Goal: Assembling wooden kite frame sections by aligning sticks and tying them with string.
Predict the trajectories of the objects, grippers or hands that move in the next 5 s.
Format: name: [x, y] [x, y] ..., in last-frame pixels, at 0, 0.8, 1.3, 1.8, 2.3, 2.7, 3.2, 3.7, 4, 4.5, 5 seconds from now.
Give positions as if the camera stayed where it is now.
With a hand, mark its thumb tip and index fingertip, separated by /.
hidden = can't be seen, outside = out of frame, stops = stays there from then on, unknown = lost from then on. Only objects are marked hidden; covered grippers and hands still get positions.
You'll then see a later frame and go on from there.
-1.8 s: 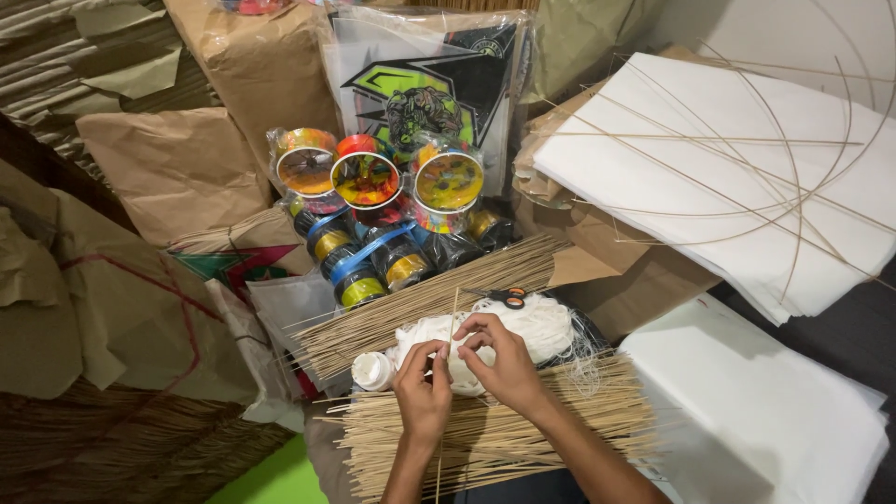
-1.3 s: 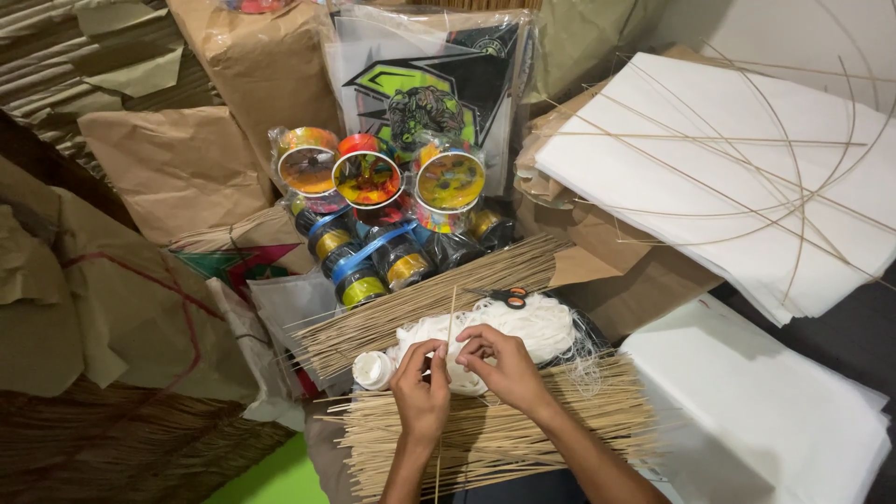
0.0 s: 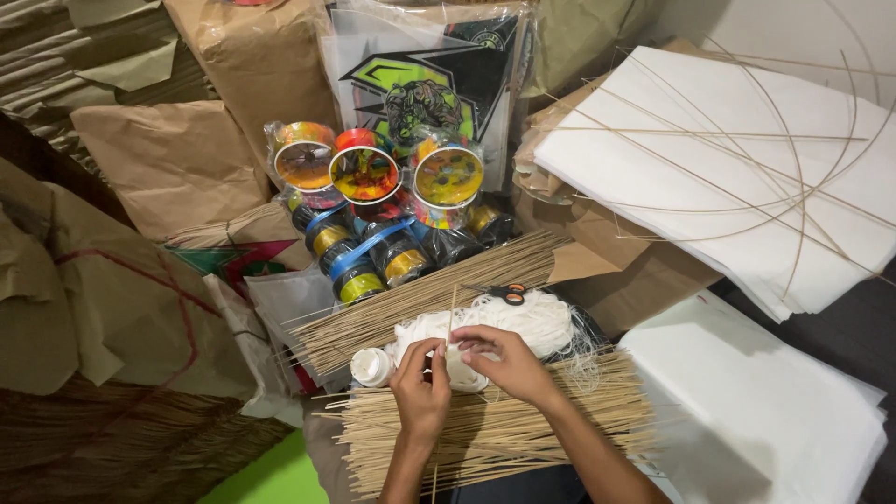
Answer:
right hand: [459, 354]/[448, 335] [451, 338]/[450, 345] [450, 349]/[447, 351] [449, 349]/[448, 355] [451, 347]/[450, 353] [450, 352]/[449, 357] [453, 360]/[450, 357] [453, 362]/[447, 346] [451, 367]/[444, 365] [455, 360]/[448, 359] [454, 358]/[448, 358]

